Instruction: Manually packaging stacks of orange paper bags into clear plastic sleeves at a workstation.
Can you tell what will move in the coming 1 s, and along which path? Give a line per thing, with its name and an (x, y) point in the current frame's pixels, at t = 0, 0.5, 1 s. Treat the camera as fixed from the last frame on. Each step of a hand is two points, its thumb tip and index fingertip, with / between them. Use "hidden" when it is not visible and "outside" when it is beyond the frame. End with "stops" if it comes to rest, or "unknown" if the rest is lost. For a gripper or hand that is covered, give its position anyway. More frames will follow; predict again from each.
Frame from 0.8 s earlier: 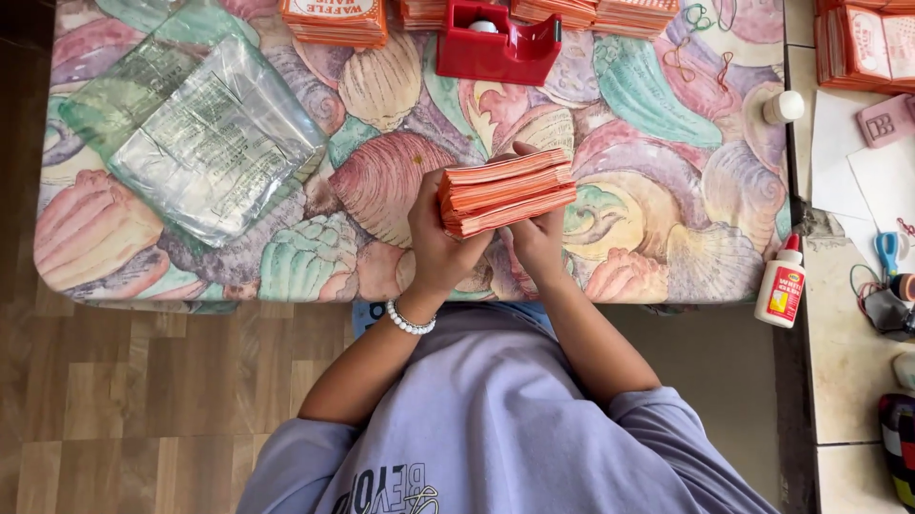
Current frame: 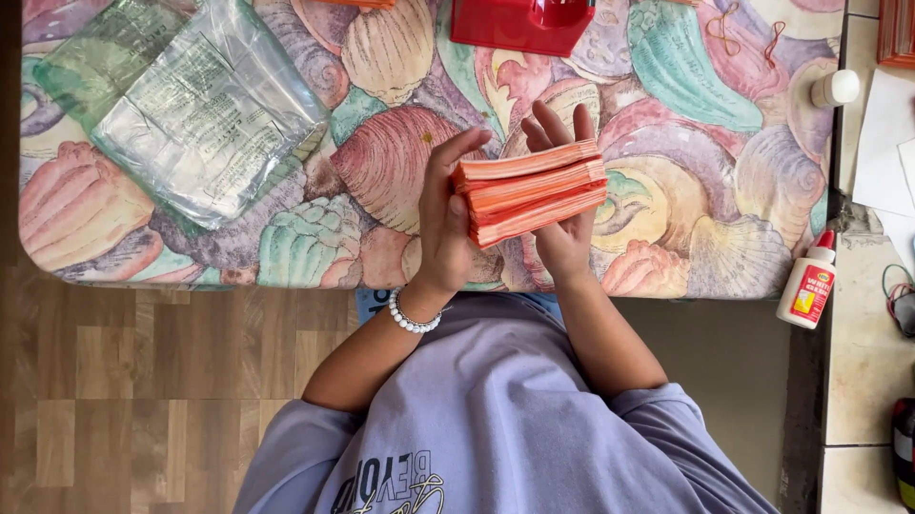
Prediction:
stack of orange paper bags: (529, 193) (534, 158) (552, 167)
left hand: (450, 203)/(478, 129) (430, 163)/(481, 180) (395, 198)/(375, 157)
right hand: (518, 199)/(583, 107) (531, 191)/(518, 183) (569, 165)/(556, 138)

